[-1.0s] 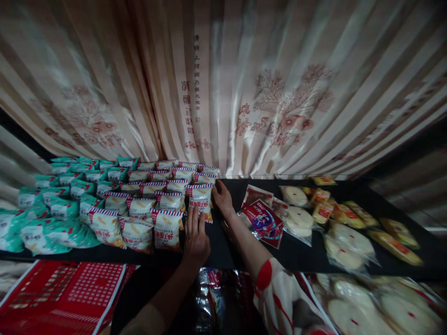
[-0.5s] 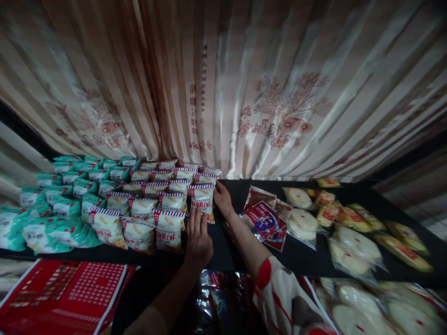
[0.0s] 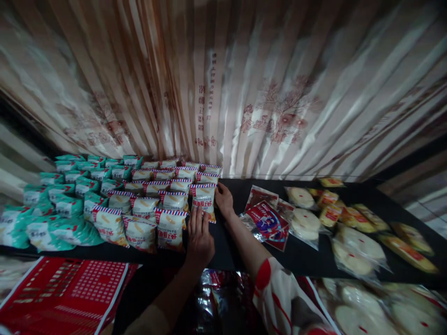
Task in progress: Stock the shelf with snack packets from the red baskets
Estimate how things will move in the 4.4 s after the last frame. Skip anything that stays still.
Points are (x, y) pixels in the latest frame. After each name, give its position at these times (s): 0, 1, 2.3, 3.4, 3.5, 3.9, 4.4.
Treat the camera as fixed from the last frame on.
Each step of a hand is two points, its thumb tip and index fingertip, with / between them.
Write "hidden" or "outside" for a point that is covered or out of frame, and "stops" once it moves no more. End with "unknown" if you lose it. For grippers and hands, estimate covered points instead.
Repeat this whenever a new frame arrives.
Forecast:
white snack bag with striped edges: hidden hidden (220, 316) outside outside outside outside
left hand: (205, 233)/(207, 213) (206, 236)/(208, 214) outside/(220, 328) (198, 334)/(200, 299) outside/(218, 320) (203, 329)/(199, 324) outside/(224, 331)
right hand: (215, 187)/(214, 183) (224, 201)/(222, 196) (222, 327)/(224, 299) outside outside outside/(246, 319) outside/(240, 317)

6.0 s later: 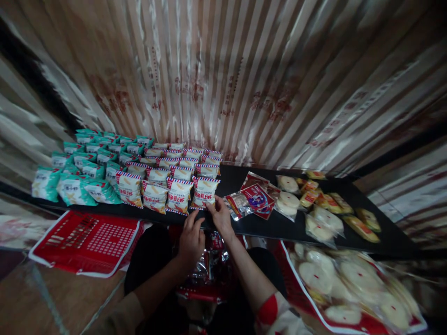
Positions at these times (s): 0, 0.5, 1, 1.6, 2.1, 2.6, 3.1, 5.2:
left hand: (199, 230)/(205, 219) (203, 222)/(212, 207) (207, 208)/(218, 198) (206, 208)/(214, 198) (206, 209)/(214, 199) (205, 209)/(214, 198) (205, 208)/(213, 196) (207, 209)/(208, 194)
right hand: (207, 202)/(210, 195) (207, 204)/(209, 197) (209, 207)/(208, 200) (217, 192)/(216, 186) (212, 192)/(211, 184) (213, 192)/(211, 187) (211, 195)/(209, 191) (237, 191)/(229, 187)

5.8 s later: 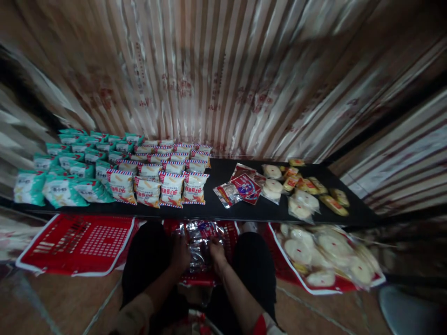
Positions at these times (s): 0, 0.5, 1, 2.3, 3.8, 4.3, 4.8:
red and purple foil snack packets: (200, 249) (202, 245) (205, 241) (213, 235) (222, 268) (229, 257) (248, 249)
loose pile of red and silver packets: (242, 187) (242, 187) (242, 187) (242, 187) (242, 187) (245, 186) (258, 189)

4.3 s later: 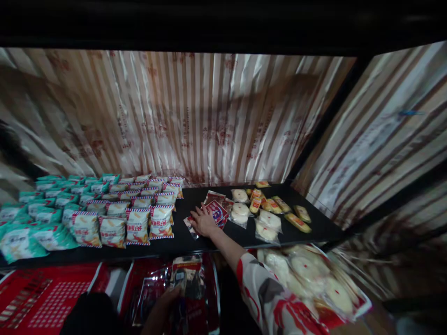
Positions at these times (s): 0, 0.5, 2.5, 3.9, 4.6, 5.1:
red and purple foil snack packets: (187, 293) (204, 280) (205, 241) (202, 197) stops
loose pile of red and silver packets: (212, 212) (225, 214) (227, 211) stops
left hand: (185, 276)/(187, 272) (200, 263)/(199, 262) (201, 232)/(202, 233) (195, 204)/(193, 199) (200, 194)/(201, 196) (200, 196)/(199, 195)
right hand: (191, 220)/(192, 213) (211, 221)/(210, 214) (205, 231)/(208, 233) (205, 193)/(204, 196) (200, 198)/(198, 197) (200, 191)/(201, 192)

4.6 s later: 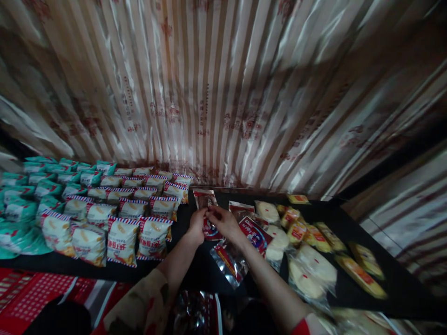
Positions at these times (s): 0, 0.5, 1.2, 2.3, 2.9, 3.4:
red and purple foil snack packets: (208, 213) (210, 211) (204, 198) (200, 195) stops
left hand: (210, 207)/(211, 210) (209, 208)/(208, 206) (203, 220)/(205, 209) (198, 220)/(200, 207) (198, 219)/(196, 205) (199, 217)/(199, 204)
right hand: (209, 213)/(207, 210) (210, 201)/(212, 202) (206, 192)/(207, 192) (205, 192)/(206, 186) (195, 198)/(196, 191) (200, 203)/(197, 197)

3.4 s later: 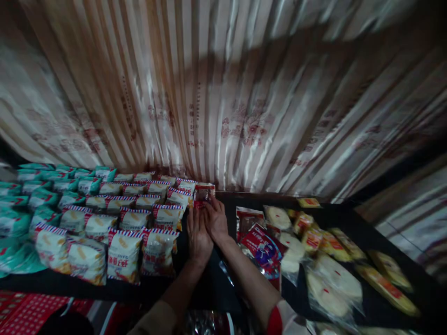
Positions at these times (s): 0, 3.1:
left hand: (206, 226)/(205, 212) (175, 313)/(176, 317)
right hand: (206, 210)/(202, 204) outside

